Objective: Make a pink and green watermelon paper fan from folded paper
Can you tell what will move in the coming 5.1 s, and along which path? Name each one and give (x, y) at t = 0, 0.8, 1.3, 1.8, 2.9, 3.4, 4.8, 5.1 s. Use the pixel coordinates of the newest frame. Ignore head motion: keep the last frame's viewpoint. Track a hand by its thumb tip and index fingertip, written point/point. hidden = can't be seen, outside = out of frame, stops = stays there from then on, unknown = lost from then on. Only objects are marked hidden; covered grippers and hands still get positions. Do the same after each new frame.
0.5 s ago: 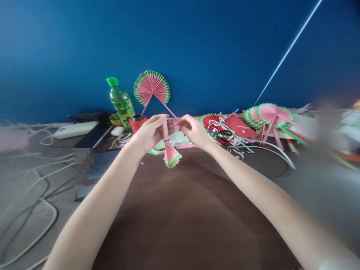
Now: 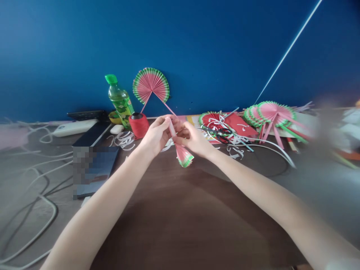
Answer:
pink and green pleated paper piece: (177, 141) (181, 128) (181, 131) (181, 128) (181, 129) (181, 129) (187, 127) (181, 125)
left hand: (169, 119)/(172, 118) (187, 134)/(189, 136) (187, 134)/(190, 138) (183, 133)/(186, 139) (185, 133)/(184, 141) (185, 135)/(180, 141) unknown
right hand: (171, 140)/(178, 133) (187, 122)/(187, 124) (184, 126)/(184, 131) (186, 125)/(185, 131) (186, 126)/(184, 130) (187, 128)/(185, 131) (182, 125)/(183, 127) (182, 124)/(185, 128)

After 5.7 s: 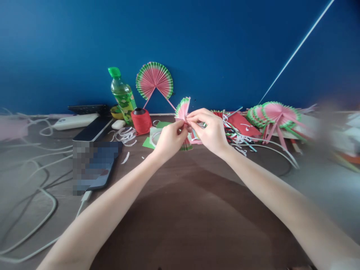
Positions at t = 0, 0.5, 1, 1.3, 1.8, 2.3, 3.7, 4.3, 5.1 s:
pink and green pleated paper piece: (184, 119) (184, 115) (183, 115) (183, 115) (184, 115) (184, 117) (186, 117) (187, 119) (188, 125)
left hand: (186, 129)/(185, 135) (186, 128)/(184, 135) (187, 128)/(185, 135) (187, 127)/(185, 135) (188, 128)/(186, 135) (189, 128)/(185, 137) (191, 126)/(194, 132) (194, 127)/(196, 133) (190, 126)/(193, 134)
right hand: (190, 121)/(188, 127) (191, 120)/(189, 125) (192, 120)/(189, 124) (192, 119)/(190, 124) (190, 120)/(190, 124) (191, 120)/(190, 124) (193, 121)/(190, 123) (195, 117)/(193, 123) (194, 115)/(194, 119)

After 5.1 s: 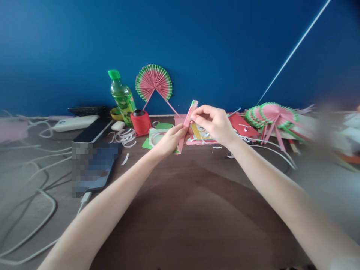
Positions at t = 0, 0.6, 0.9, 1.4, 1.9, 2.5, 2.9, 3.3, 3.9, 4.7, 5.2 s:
pink and green pleated paper piece: (187, 126) (181, 133) (180, 133) (180, 130) (185, 123) (183, 118) (185, 121) stops
white tape backing strip: (191, 121) (227, 104) hidden hidden hidden hidden hidden hidden hidden hidden hidden
left hand: (189, 128)/(192, 135) (185, 134)/(186, 135) (182, 133)/(185, 133) (183, 130)/(190, 126) (181, 124)/(185, 126) (175, 119)/(175, 120) (180, 122)/(180, 124) (182, 124)/(179, 124) (184, 126)/(180, 126) (186, 131)/(182, 128) (186, 131)/(182, 129)
right hand: (192, 116)/(193, 120) (226, 106)/(227, 106) (215, 114)/(205, 113) (190, 135)/(178, 132) (188, 127)/(185, 128) (186, 127)/(187, 125) (193, 117)/(193, 122) (191, 121)/(192, 125) (189, 126)/(189, 129) stops

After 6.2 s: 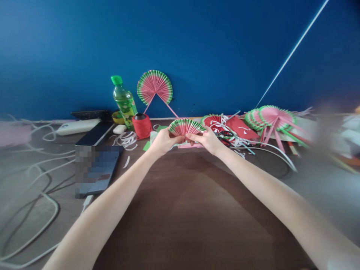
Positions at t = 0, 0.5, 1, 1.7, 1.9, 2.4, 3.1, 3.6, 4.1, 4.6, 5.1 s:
pink and green pleated paper piece: (186, 129) (187, 135) (187, 138) (181, 126) (182, 132) (186, 143) (185, 144) (186, 140) (184, 141) (181, 140) (182, 139)
left hand: (188, 138)/(182, 138) (186, 145)/(184, 141) (183, 146)/(184, 143) (179, 132)/(180, 135) (182, 139)/(182, 139) (191, 156)/(189, 152) (182, 158)/(188, 144) (188, 150)/(186, 139) (186, 141)/(185, 144) (177, 142)/(179, 139) (178, 143)/(178, 134)
right hand: (186, 136)/(190, 138) (185, 142)/(188, 141) (183, 146)/(184, 141) (189, 136)/(189, 134) (189, 136)/(192, 133) (187, 152)/(191, 145) (188, 152)/(182, 138) (189, 147)/(189, 136) (189, 145)/(187, 137) stops

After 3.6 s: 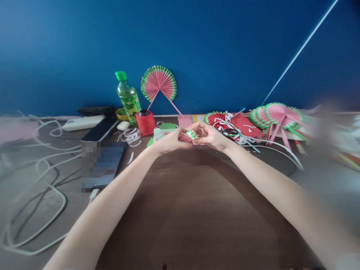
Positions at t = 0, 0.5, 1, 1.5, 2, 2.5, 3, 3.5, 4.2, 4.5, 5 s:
pink and green pleated paper piece: (190, 137) (188, 138) (185, 136) (187, 135) (186, 136) (186, 133) (186, 128) (188, 131) (188, 143) (194, 146) (196, 124)
left hand: (192, 146)/(190, 136) (189, 137)/(189, 141) (180, 138)/(183, 136) (181, 139)/(182, 131) (178, 136)/(178, 136) (179, 135)/(178, 134) (166, 125)/(171, 124) (169, 127)/(173, 129) (191, 149)/(188, 141) (194, 153)/(193, 143) (178, 137)/(179, 125)
right hand: (193, 143)/(193, 132) (192, 141)/(190, 133) (191, 141)/(191, 135) (192, 139)/(190, 132) (191, 141)/(191, 139) (192, 139)/(188, 132) (193, 134)/(192, 128) (193, 135)/(191, 129) (198, 136)/(190, 141) (206, 124)/(196, 130) (202, 117)/(201, 117)

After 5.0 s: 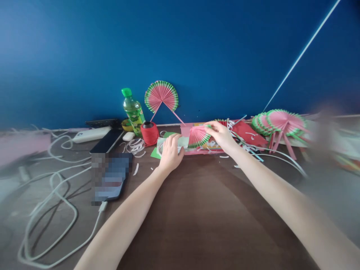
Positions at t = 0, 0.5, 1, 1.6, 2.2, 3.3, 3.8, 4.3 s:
pink and green pleated paper piece: (199, 137) (190, 128) (186, 128) stops
stack of colored paper sheets: (205, 148) (205, 148) (205, 148) (207, 140) (208, 142) (207, 139) stops
left hand: (181, 148)/(183, 136) (173, 147)/(181, 138) (178, 149)/(184, 144) (208, 157)/(211, 149) (210, 160)/(208, 152) (202, 156)/(206, 152) (200, 156)/(202, 147) (207, 156)/(203, 140)
right hand: (204, 128)/(203, 127) (203, 128)/(201, 121) (209, 140)/(198, 133) (217, 149)/(208, 143) (218, 141)/(211, 141) (215, 144)/(212, 143) (216, 142)/(211, 144) (217, 139)/(213, 141)

